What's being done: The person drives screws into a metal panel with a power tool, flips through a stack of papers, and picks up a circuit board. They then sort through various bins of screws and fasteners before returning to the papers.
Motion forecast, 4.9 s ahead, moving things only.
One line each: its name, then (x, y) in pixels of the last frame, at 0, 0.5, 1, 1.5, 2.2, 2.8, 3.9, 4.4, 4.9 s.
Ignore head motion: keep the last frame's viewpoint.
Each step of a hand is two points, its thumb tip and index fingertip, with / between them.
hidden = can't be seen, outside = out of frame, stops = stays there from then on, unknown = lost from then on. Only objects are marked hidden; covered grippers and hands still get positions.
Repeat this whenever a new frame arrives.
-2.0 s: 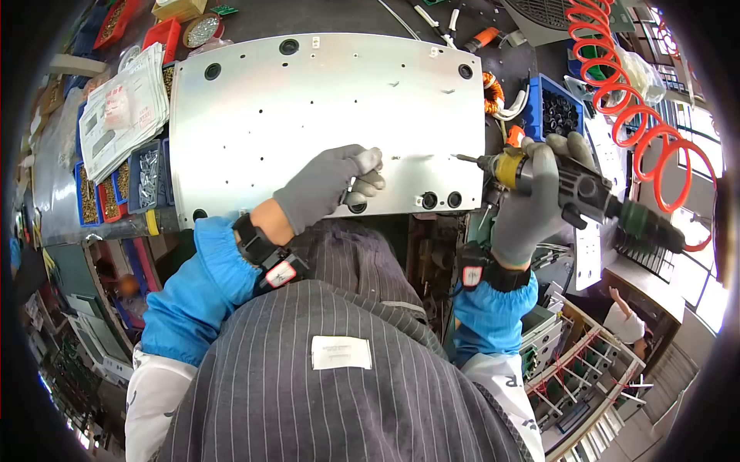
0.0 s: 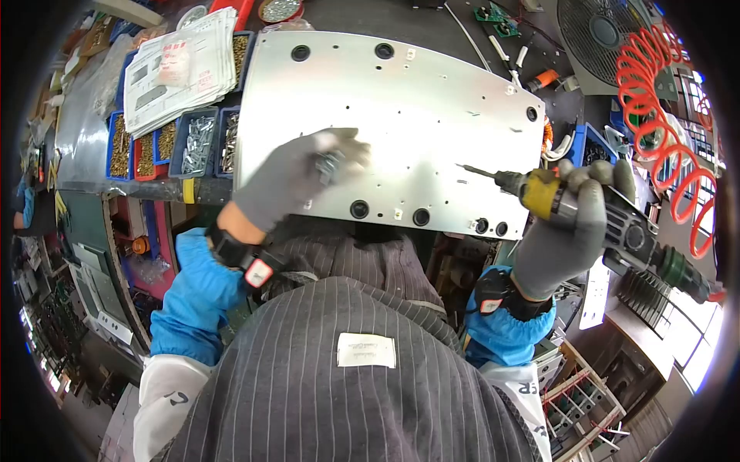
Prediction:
pneumatic screwdriver with yellow collar: (607, 225) (557, 172) (600, 201) (587, 201) (480, 125) (457, 118) (467, 113) (465, 92) (466, 123)
handful of silver screws: (327, 167) (208, 148) (212, 151) (226, 158) (240, 179) (240, 170) (232, 162) (227, 153) (262, 172)
left hand: (344, 154)/(358, 144) (201, 122)/(223, 102) (206, 118)/(231, 101) (222, 122)/(253, 112) (243, 143)/(276, 142) (236, 146)/(273, 132) (226, 130)/(264, 128) (227, 119)/(267, 117) (269, 140)/(306, 135)
right hand: (593, 192)/(615, 157) (504, 120)/(549, 92) (548, 136)/(590, 112) (531, 141)/(547, 126) (418, 95)/(455, 62) (408, 87)/(447, 61) (416, 81)/(452, 57) (398, 82)/(435, 47) (406, 90)/(445, 66)

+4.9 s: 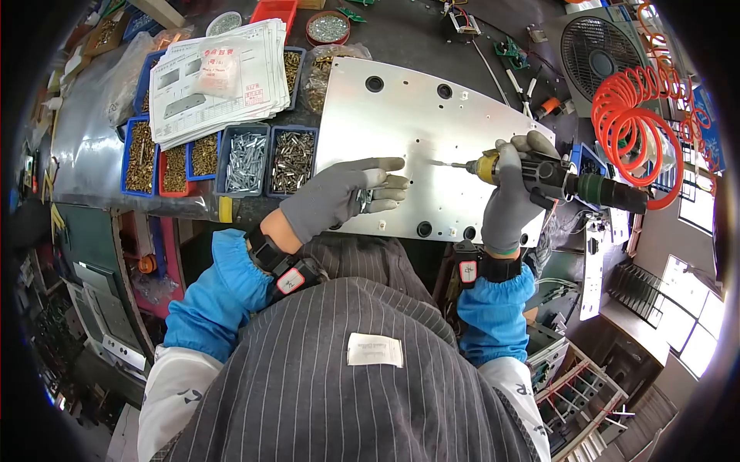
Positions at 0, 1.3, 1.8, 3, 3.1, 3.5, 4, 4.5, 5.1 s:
pneumatic screwdriver with yellow collar: (543, 178) (547, 216) (521, 171) (516, 182) (520, 187) (541, 217) (502, 225) (475, 238) (521, 258)
handful of silver screws: (363, 199) (383, 207) (354, 205) (333, 207) (337, 208) (353, 216) (346, 216) (335, 216) (355, 220)
left hand: (383, 171)/(398, 166) (390, 171)/(407, 184) (365, 178)/(384, 178) (352, 174)/(366, 172) (357, 175)/(371, 175) (378, 190)/(391, 191) (359, 196)/(378, 192) (354, 189)/(372, 184) (378, 197)/(388, 195)
right hand: (507, 150)/(529, 135) (512, 187)/(536, 160) (476, 142)/(503, 115) (462, 149)/(491, 111) (472, 158)/(500, 116) (495, 189)/(516, 158) (461, 198)/(490, 170) (420, 208)/(456, 179) (475, 222)/(511, 193)

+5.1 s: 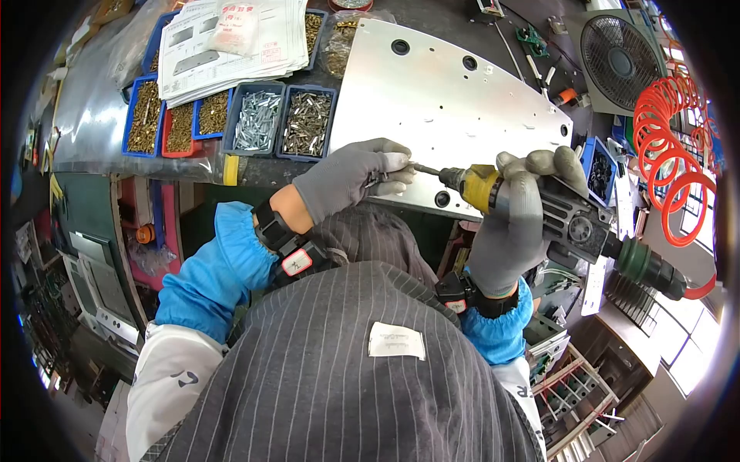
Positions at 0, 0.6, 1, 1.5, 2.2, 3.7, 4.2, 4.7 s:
pneumatic screwdriver with yellow collar: (561, 219) (577, 245) (579, 236) (556, 217) (558, 211) (693, 154) hidden hidden
handful of silver screws: (375, 179) (399, 194) (403, 190) (389, 180) (350, 155) hidden hidden hidden
left hand: (403, 155)/(411, 156) (427, 167)/(433, 181) (428, 165)/(438, 180) (410, 155)/(424, 167) (356, 116)/(381, 132) (341, 156)/(343, 138) (328, 214)/(333, 193) (335, 179)/(340, 160)
right hand: (514, 178)/(550, 152) (550, 210)/(584, 183) (556, 200)/(581, 183) (524, 182)/(555, 168) (528, 180)/(555, 164) (682, 135)/(690, 132) unknown

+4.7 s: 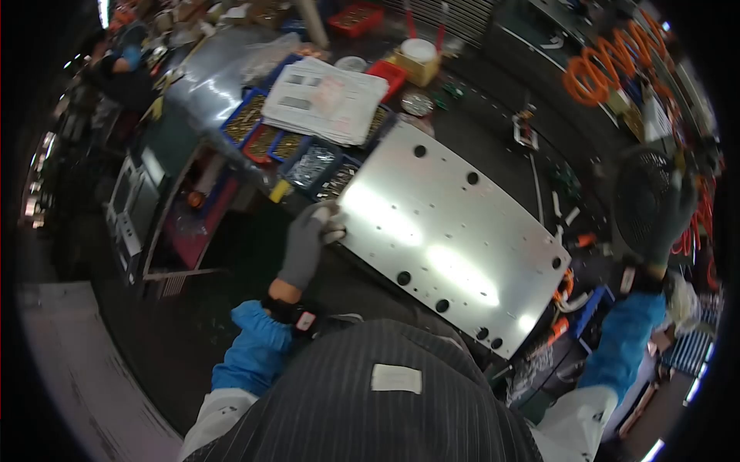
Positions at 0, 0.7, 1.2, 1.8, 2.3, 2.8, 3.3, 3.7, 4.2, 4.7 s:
small plastic bag with red print: (333, 95) (333, 95) (325, 96) (299, 138) (295, 129) stops
instruction sheet with gray panel drawings: (321, 102) (321, 102) (321, 102) (321, 102) (324, 105) (317, 99) (315, 109) (309, 120) (305, 115) (323, 112)
left hand: (322, 209)/(335, 203) (250, 90)/(256, 83) (264, 90)/(265, 80) (280, 87)/(281, 78) (278, 91)/(279, 76) (278, 81)/(278, 60) (266, 88)/(269, 84) (254, 95)/(252, 94) (261, 95)/(258, 94) (266, 97)/(274, 93)
right hand: (672, 181)/(678, 167) (381, 62)/(389, 53) (335, 81)/(341, 87) (317, 128)/(317, 128) (369, 80)/(375, 71) (355, 82)/(356, 83) (371, 75)/(375, 74) (371, 83)/(377, 76) (366, 80)/(371, 72) (369, 79)/(370, 71)

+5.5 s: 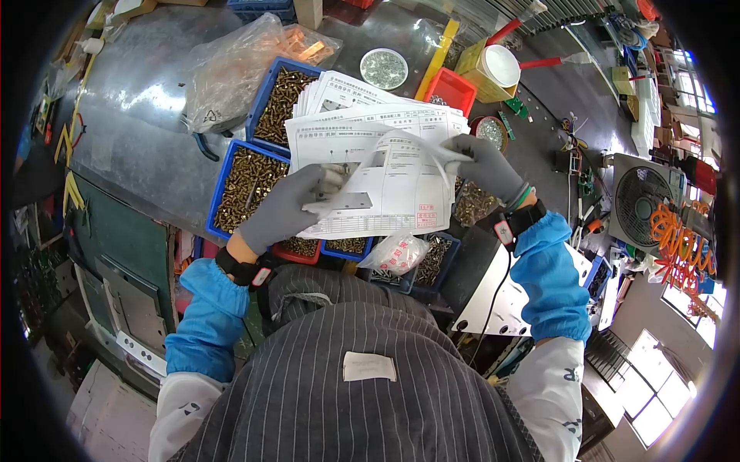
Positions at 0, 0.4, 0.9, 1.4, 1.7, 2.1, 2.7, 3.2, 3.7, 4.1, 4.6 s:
instruction sheet with gray panel drawings: (387, 193) (378, 234) (357, 268) (369, 253) (359, 247) (334, 261) (286, 273) (286, 243) (314, 247) (286, 261) (274, 258)
instruction sheet with green circuit picture: (387, 147) (367, 182) (345, 224) (357, 224) (359, 214) (343, 221) (347, 252) (348, 235) (352, 208) (342, 245) (321, 246)
instruction sheet with one wiring picture: (347, 136) (347, 136) (347, 136) (347, 136) (347, 136) (347, 136) (373, 160) (373, 157) (374, 153) (365, 169) (363, 197)
left hand: (330, 214)/(333, 200) (322, 231)/(328, 217) (311, 242)/(318, 226) (302, 219)/(308, 198) (301, 196)/(300, 173) (288, 211)/(300, 200) (272, 220)/(283, 216) (262, 213)/(261, 180) (249, 216)/(249, 188) (272, 216)/(280, 207) (268, 197)/(273, 197)
right hand: (453, 164)/(449, 156) (462, 197)/(452, 190) (470, 237)/(458, 231) (476, 234)/(463, 226) (474, 218)/(460, 212) (467, 227)/(449, 222) (450, 158)/(464, 145) (426, 159)/(459, 142) (430, 159)/(453, 151) (442, 192)/(449, 180) (454, 211)/(459, 207)

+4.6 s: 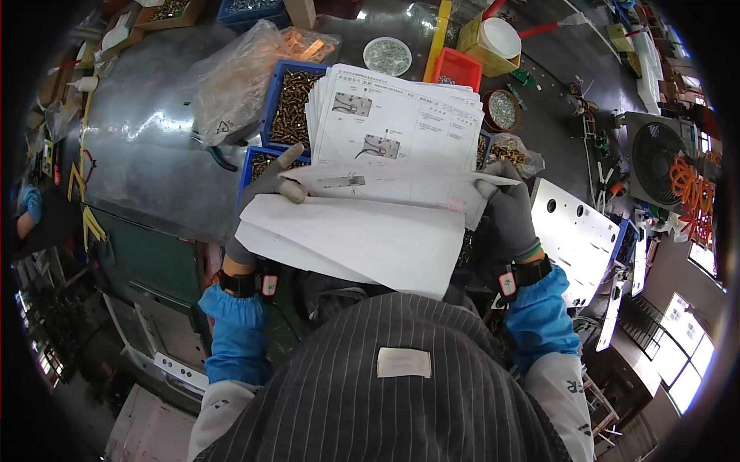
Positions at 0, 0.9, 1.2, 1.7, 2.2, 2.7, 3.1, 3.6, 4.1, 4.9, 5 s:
instruction sheet with gray panel drawings: (306, 256) (311, 246) (313, 247) (326, 241) (364, 233) (346, 217) (338, 217) (342, 210) (354, 211) (363, 206) (363, 204)
instruction sheet with green circuit picture: (353, 237) (346, 240) (348, 239) (358, 227) (384, 213) (368, 206) (369, 212) (372, 200) (382, 183) (376, 171) (375, 170)
instruction sheet with one wiring picture: (387, 185) (376, 215) (377, 215) (377, 203) (399, 186) (388, 175) (385, 181) (389, 169) (393, 157) (383, 147) (383, 145)
instruction sheet with two wiring pictures: (399, 125) (403, 132) (406, 129) (418, 128) (425, 127) (369, 123) (368, 123) (370, 117) (370, 115) (370, 111) (361, 113)
left hand: (293, 196)/(298, 195) (281, 202)/(292, 182) (281, 197)/(293, 181) (274, 214)/(282, 195) (289, 187)/(297, 177) (313, 186)/(312, 172) (313, 184)/(313, 174) (317, 181)/(315, 168) (306, 176)/(308, 156) (304, 174)/(306, 135) (305, 173)/(307, 137)
right hand: (480, 187)/(484, 182) (475, 127)/(484, 125) (491, 133)/(493, 115) (501, 142)/(497, 120) (491, 139)/(486, 125) (482, 125)/(473, 112) (484, 123)/(475, 113) (484, 124)/(475, 116) (486, 124)/(475, 116) (503, 116)/(471, 110) (511, 119)/(471, 112)

